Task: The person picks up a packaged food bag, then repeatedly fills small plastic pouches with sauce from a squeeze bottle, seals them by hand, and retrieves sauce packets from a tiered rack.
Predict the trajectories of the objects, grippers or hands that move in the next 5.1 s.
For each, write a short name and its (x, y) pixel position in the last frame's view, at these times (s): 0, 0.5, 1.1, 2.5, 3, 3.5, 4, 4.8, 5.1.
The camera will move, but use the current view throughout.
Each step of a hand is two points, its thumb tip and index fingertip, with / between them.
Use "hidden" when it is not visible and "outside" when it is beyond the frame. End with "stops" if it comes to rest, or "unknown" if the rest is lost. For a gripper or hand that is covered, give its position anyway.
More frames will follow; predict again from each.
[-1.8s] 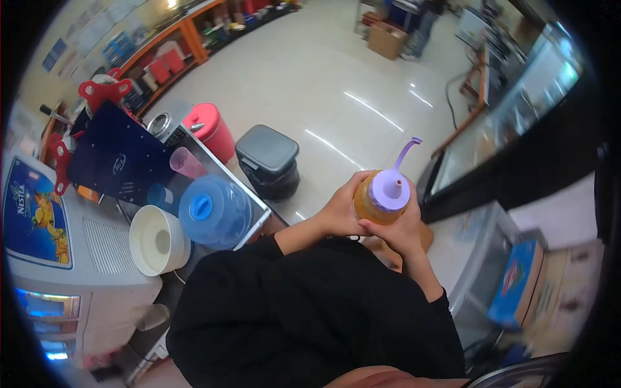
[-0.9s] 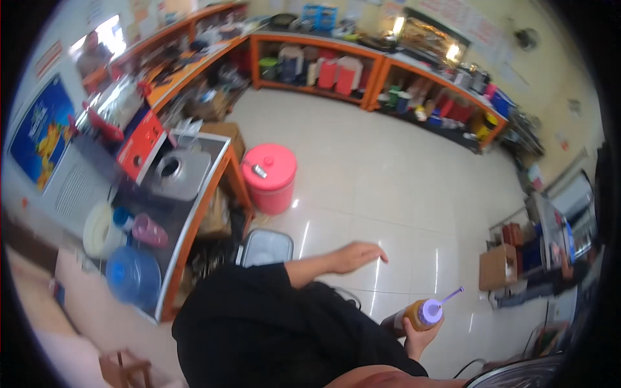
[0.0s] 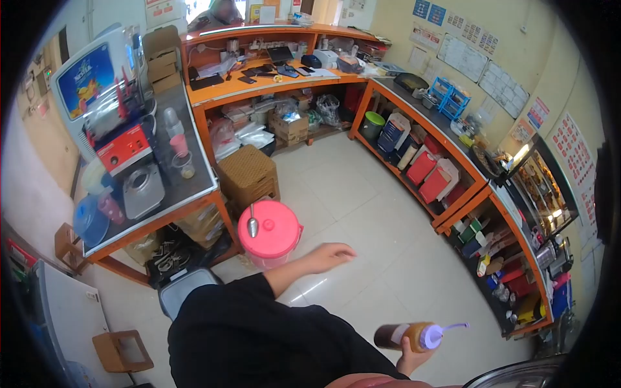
sauce squeeze bottle with purple cap: (408, 337) (454, 247) (448, 162) (434, 116) (441, 128) (440, 127) hidden hidden hidden
clear bag with orange food boxes and receipt: (349, 64) (349, 64) (349, 64) (349, 64) (353, 64) (358, 55) (360, 39) (334, 30) (308, 24)
left hand: (349, 259)/(353, 256) (295, 266)/(291, 267) (340, 184)/(334, 185) (353, 56)/(350, 52) (349, 53)/(349, 56) (351, 44)/(352, 47) (350, 27)/(352, 31) (325, 19)/(325, 23) (298, 8)/(295, 11)
right hand: (404, 339)/(437, 332) (458, 237)/(472, 226) (449, 146)/(460, 143) (424, 91)/(431, 94) (427, 95)/(434, 99) (418, 104)/(425, 107) (394, 81)/(399, 80) (348, 71)/(345, 67) (342, 80)/(336, 74)

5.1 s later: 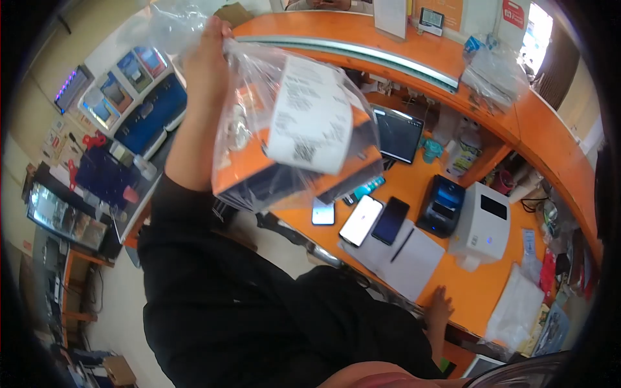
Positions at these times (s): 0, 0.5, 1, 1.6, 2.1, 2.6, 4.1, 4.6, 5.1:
clear bag with orange food boxes and receipt: (286, 126) (277, 2) (285, 17) (309, 2) (309, 2) hidden hidden hidden hidden
left hand: (211, 22)/(230, 33) outside outside (280, 145)/(287, 144) (318, 177)/(323, 186) (372, 325)/(383, 335) unknown
right hand: (427, 310)/(441, 287) (424, 312)/(442, 289) (429, 311)/(442, 288) (516, 179)/(514, 170) (503, 75)/(500, 75) (503, 68)/(504, 53) unknown

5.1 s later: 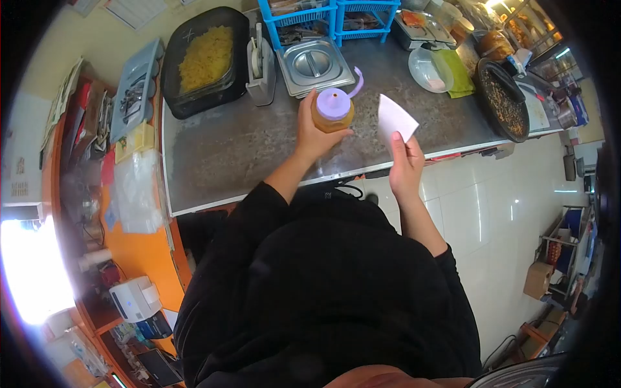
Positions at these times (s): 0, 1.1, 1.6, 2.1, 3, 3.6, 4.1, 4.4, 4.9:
sauce squeeze bottle with purple cap: (332, 114) (332, 125) (382, 95) (429, 88) (454, 80) (479, 85) (456, 87) (413, 90) (435, 101)
white paper napkin: (395, 121) (331, 103) (412, 54) (467, 58) (490, 42) (502, 60) (513, 66) (463, 62) (469, 56)
left hand: (349, 135)/(312, 90) (285, 157)/(252, 132) (239, 155)/(213, 141) (287, 155)/(253, 143) (358, 226)/(322, 232) (314, 185)/(264, 168) (244, 187)/(205, 169) (229, 187)/(196, 168) (237, 172)/(210, 151)
right hand: (395, 135)/(390, 122) (318, 135)/(334, 98) (378, 100)/(424, 51) (465, 61)/(453, 57) (483, 56)/(480, 39) (483, 92)/(513, 62) (492, 72)/(505, 58) (458, 63)/(445, 56) (444, 89)/(478, 64)

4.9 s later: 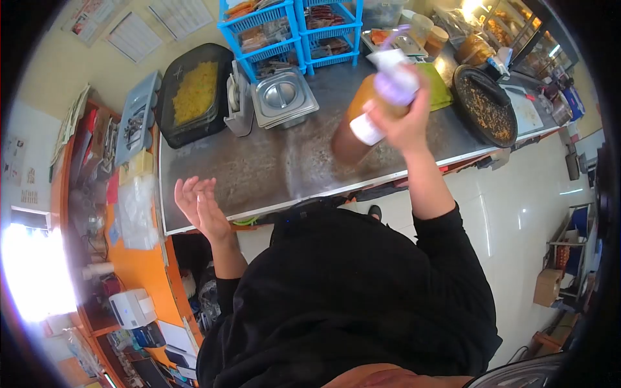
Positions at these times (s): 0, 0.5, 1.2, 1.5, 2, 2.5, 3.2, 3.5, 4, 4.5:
sauce squeeze bottle with purple cap: (369, 116) (354, 120) (358, 106) (348, 112) (373, 108) (371, 136) (364, 122) (368, 125) (372, 120) (356, 140)
white paper napkin: (390, 63) (400, 69) (409, 74) (413, 72) (422, 67) (405, 75) (378, 88) (366, 94) (405, 65) (345, 125)
left hand: (198, 194)/(180, 178) (195, 194)/(177, 177) (196, 190)/(179, 174) (202, 191)/(186, 175) (199, 194)/(184, 176) (201, 195)/(186, 176) (196, 203)/(179, 185) (200, 206)/(182, 188) (199, 202)/(181, 184) (195, 204)/(178, 185)
right hand: (368, 103)/(402, 68) (392, 89)/(382, 87) (396, 77)/(391, 72) (385, 90)/(373, 88) (395, 81)/(424, 69) (408, 94)/(391, 87) (405, 91)/(395, 83) (355, 121)/(373, 88) (380, 103)/(416, 72) (346, 144)/(357, 112)

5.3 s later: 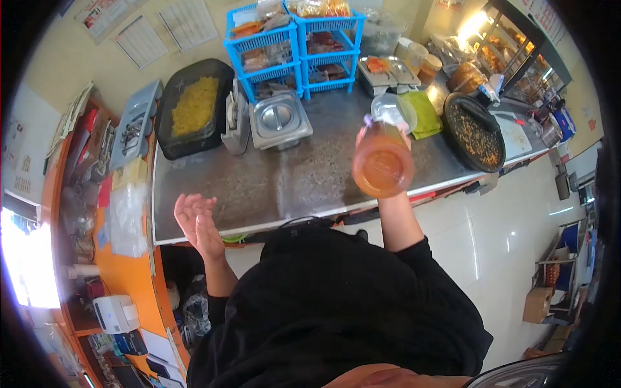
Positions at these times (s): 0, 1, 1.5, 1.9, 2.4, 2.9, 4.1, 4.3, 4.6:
sauce squeeze bottle with purple cap: (382, 158) (346, 155) (349, 152) (347, 151) (358, 157) (376, 169) (344, 140) stops
white paper napkin: hidden (348, 126) (374, 115) (352, 127) (399, 111) (392, 122) (380, 94) (419, 93) (430, 107)
left hand: (197, 213)/(181, 191) (195, 219)/(180, 199) (200, 211)/(185, 190) (200, 214)/(185, 195) (185, 215)/(171, 197) (187, 218)/(173, 199) (286, 213)/(258, 193) (319, 218)/(294, 202) (369, 214)/(340, 201)
right hand: (405, 133)/(380, 121) (357, 142)/(355, 124) (380, 129)/(374, 116) (339, 152)/(354, 125) (377, 139)/(406, 109) (410, 131)/(389, 125) (399, 91)/(398, 87) (431, 89)/(429, 86) (402, 119)/(397, 119)

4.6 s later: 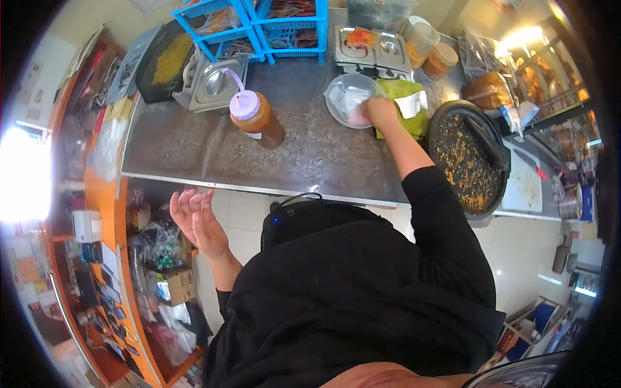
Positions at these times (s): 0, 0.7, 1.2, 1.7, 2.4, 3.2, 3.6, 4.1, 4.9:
sauce squeeze bottle with purple cap: (257, 119) (257, 119) (257, 119) (257, 119) (264, 122) (247, 112) (238, 94) (239, 95) (264, 109)
small clear plastic pouch: hidden (308, 162) (307, 168) (272, 179) (202, 187) (215, 167) (222, 167) (225, 163) (204, 155)
left hand: (194, 215)/(176, 193) (308, 167)/(310, 172) (310, 173)/(309, 179) (272, 177)/(267, 170) (209, 179)/(213, 168) (226, 172)/(221, 160) (233, 173)/(236, 157) (233, 165)/(233, 152) (197, 141)/(210, 124)
right hand: (365, 110)/(361, 107) (319, 163)/(317, 161) (313, 173)/(315, 169) (276, 186)/(273, 183) (276, 150)/(268, 105) (267, 110)/(243, 95) (259, 89)/(233, 91) (262, 87)/(233, 87) (261, 131)/(285, 92)

